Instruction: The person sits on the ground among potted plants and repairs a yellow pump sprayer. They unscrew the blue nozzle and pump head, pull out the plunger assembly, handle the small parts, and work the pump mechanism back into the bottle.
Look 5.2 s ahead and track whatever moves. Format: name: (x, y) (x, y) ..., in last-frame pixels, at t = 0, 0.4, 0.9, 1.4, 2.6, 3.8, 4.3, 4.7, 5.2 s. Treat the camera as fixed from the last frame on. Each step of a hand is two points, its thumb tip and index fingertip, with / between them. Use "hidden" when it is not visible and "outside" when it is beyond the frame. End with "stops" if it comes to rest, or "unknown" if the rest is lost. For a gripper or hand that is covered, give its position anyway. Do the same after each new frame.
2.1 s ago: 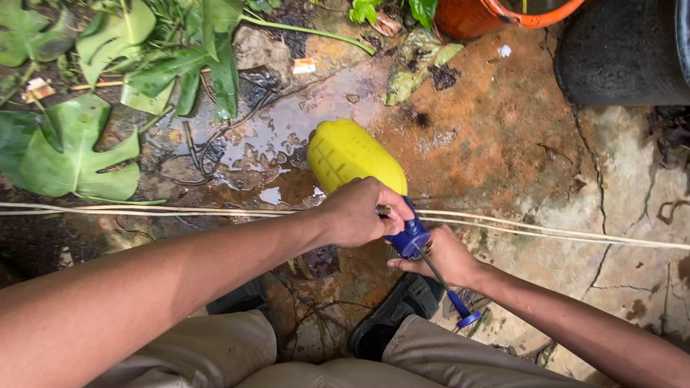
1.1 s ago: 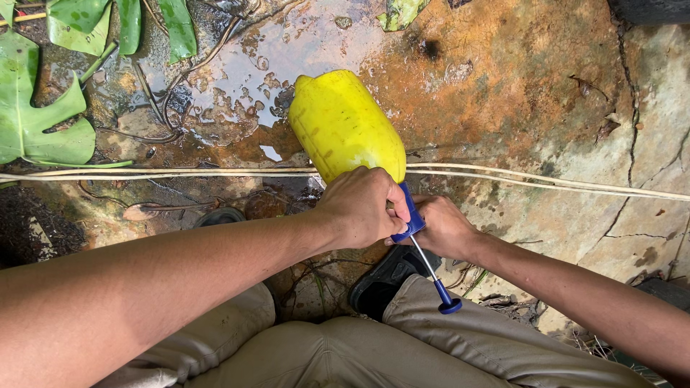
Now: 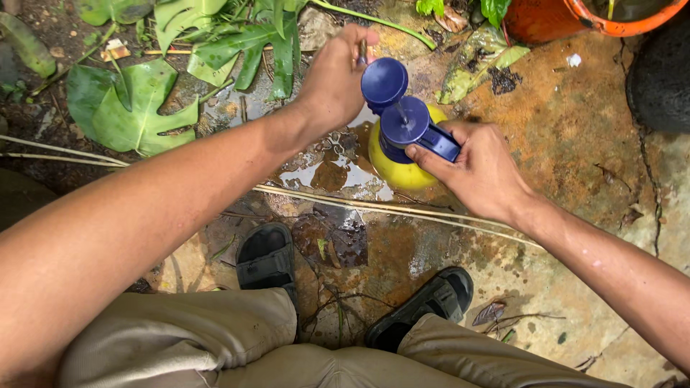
yellow pump sprayer with blue head: (405, 145) (399, 153) (408, 154) (412, 161) (462, 191) stops
small blue nozzle with brass tip: (363, 54) (363, 73) (362, 99) (362, 129) (463, 219) (443, 140) (554, 138) (535, 181) (504, 189)
left hand: (366, 61)/(372, 44) (369, 92)/(378, 79) (375, 91)/(383, 94) (351, 138)/(376, 128) (442, 226)/(477, 212) (429, 147)/(448, 138) (544, 154)/(568, 121) (475, 137)/(494, 88) (467, 123)/(472, 104)
right hand: (415, 156)/(431, 158) (400, 168)/(413, 173) (413, 171)/(422, 168) (425, 186)/(436, 185) (490, 263)/(498, 255) (541, 156)/(548, 125) (562, 168)/(573, 133) (545, 186)/(548, 165) (521, 199)/(519, 179)

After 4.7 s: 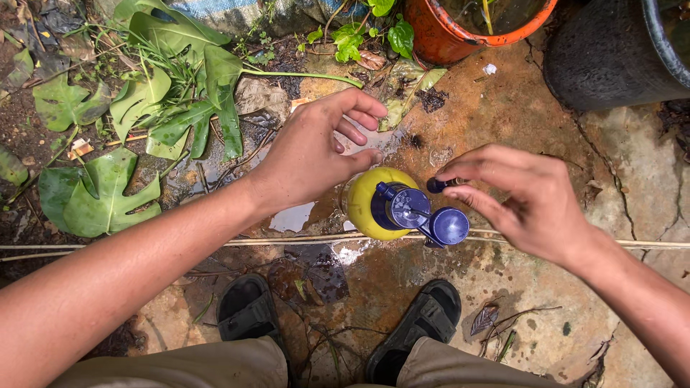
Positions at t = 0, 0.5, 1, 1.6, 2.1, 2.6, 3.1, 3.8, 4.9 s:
small blue nozzle with brass tip: (440, 184) (433, 197) (446, 186) (463, 167) (429, 174) (379, 174) (376, 173) (371, 176) (370, 179)
left hand: (383, 157)/(387, 114) (379, 146)/(379, 129) (378, 141)/(379, 129) (365, 162)/(363, 152) (365, 184)/(365, 177) (346, 173)/(347, 164) (353, 173)/(359, 155) (362, 178)/(367, 167) (363, 164)/(369, 164)
right hand: (450, 186)/(446, 168) (447, 202)/(439, 184) (452, 194)/(446, 176) (441, 190)/(444, 164) (431, 183)/(424, 164) (384, 173)/(359, 150) (387, 179)/(356, 157) (382, 185)/(373, 171) (372, 192)/(373, 194)

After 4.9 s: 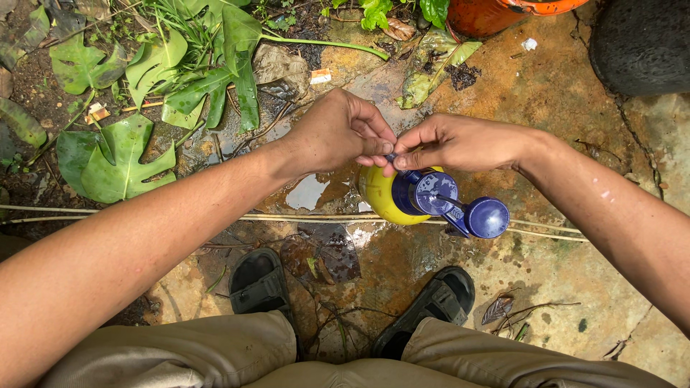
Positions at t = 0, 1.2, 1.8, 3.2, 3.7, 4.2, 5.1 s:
yellow pump sprayer with blue head: (405, 192) (405, 192) (405, 192) (369, 147) (376, 138) (378, 142) (368, 141)
small blue nozzle with brass tip: (391, 158) (390, 161) (389, 160) hidden (383, 84) (380, 89) (368, 77)
left hand: (386, 142)/(392, 142) (385, 152)/(375, 156) (388, 142)/(377, 162) (361, 174)/(384, 95) (368, 166)/(376, 107) (373, 174)/(370, 121) (380, 169)/(383, 141)
right hand: (394, 173)/(394, 175) (391, 183)/(393, 177) (398, 170)/(386, 174) (376, 116)/(389, 100) (393, 191)/(417, 197) (440, 132)/(439, 128) (372, 96)/(362, 132)

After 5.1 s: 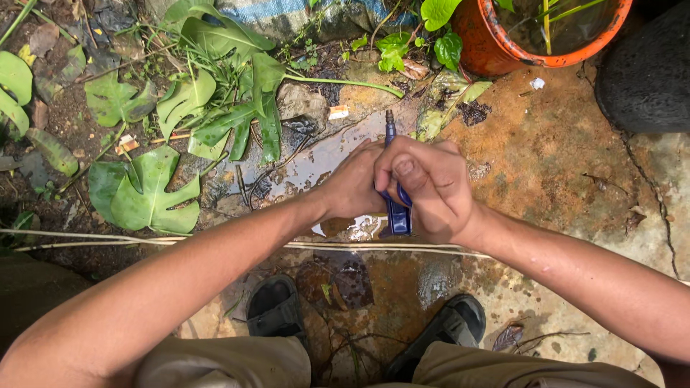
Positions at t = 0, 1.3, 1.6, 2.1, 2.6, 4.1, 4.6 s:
small blue nozzle with brass tip: (390, 126) (380, 160) (378, 157) (367, 163) (403, 234) (400, 133) (404, 123)
left hand: (397, 204)/(400, 178) (386, 235)/(405, 157) (383, 232)/(405, 155) (383, 231)/(406, 152) (382, 227)/(397, 154) (399, 215)/(381, 137) (410, 211)/(416, 184)
right hand: (404, 161)/(389, 185) (405, 247)/(428, 253) (403, 245)/(425, 248) (416, 235)/(432, 235) (419, 152)/(389, 125) (440, 221)/(463, 221) (378, 138)/(348, 179)

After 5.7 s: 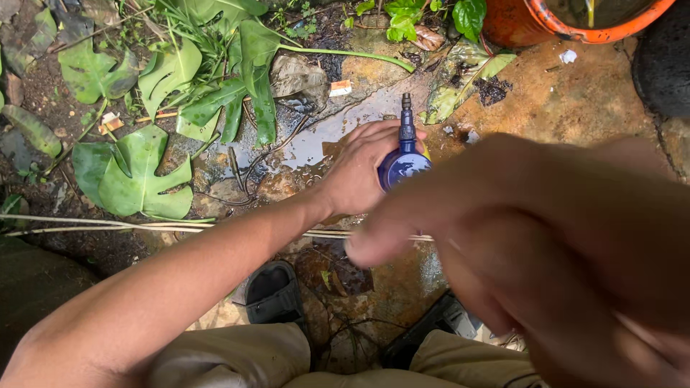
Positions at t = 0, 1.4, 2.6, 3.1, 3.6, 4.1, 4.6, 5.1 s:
yellow pump sprayer with blue head: (403, 168) (399, 214) (398, 163) (399, 174) (402, 172) (401, 193) (425, 199) (398, 184)
left hand: (414, 202)/(419, 150) (394, 200)/(409, 168) (402, 192)/(410, 141) (405, 190)/(409, 134) (408, 195)/(418, 136) (404, 190)/(417, 154) (399, 207)/(410, 145) (397, 199)/(410, 150)
right hand: (408, 166)/(368, 182) (368, 137)/(352, 160) (431, 132)/(433, 131) (420, 200)/(410, 162) (478, 258)/(470, 179) (358, 179)/(351, 143) (340, 213)/(338, 177) (340, 184)/(317, 158)

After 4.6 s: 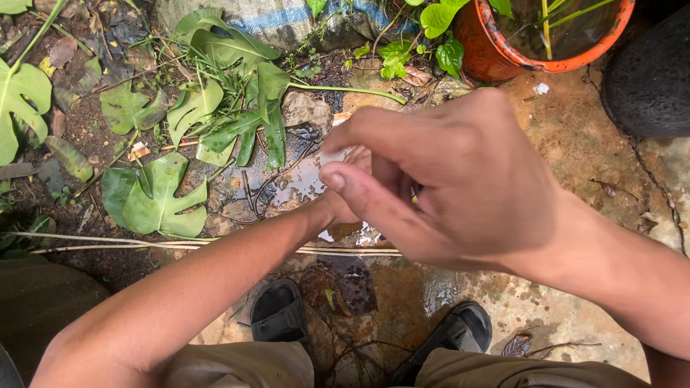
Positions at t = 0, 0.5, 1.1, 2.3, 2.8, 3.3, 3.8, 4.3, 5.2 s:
yellow pump sprayer with blue head: (416, 195) (394, 191) (397, 210) (391, 223) (404, 217) (410, 200) (396, 224) (394, 224) (399, 217)
small blue nozzle with brass tip: (401, 127) (401, 126) (406, 152) (407, 149) (413, 180) (410, 177) (411, 206) stops
left hand: (398, 219)/(405, 161) (395, 213)/(406, 168) (407, 219)/(416, 169) (393, 218)/(411, 185) (397, 230)/(413, 195) (401, 229)/(415, 197) (390, 262)/(411, 216) (396, 246)/(408, 210) (403, 234)/(413, 211)
right hand: (340, 163)/(338, 147) (341, 176)/(322, 153) (389, 219)/(334, 203) (384, 211)/(353, 189) (331, 382)/(323, 296) (353, 258)/(335, 231) outside (354, 279)/(326, 266) (365, 282)/(350, 271)

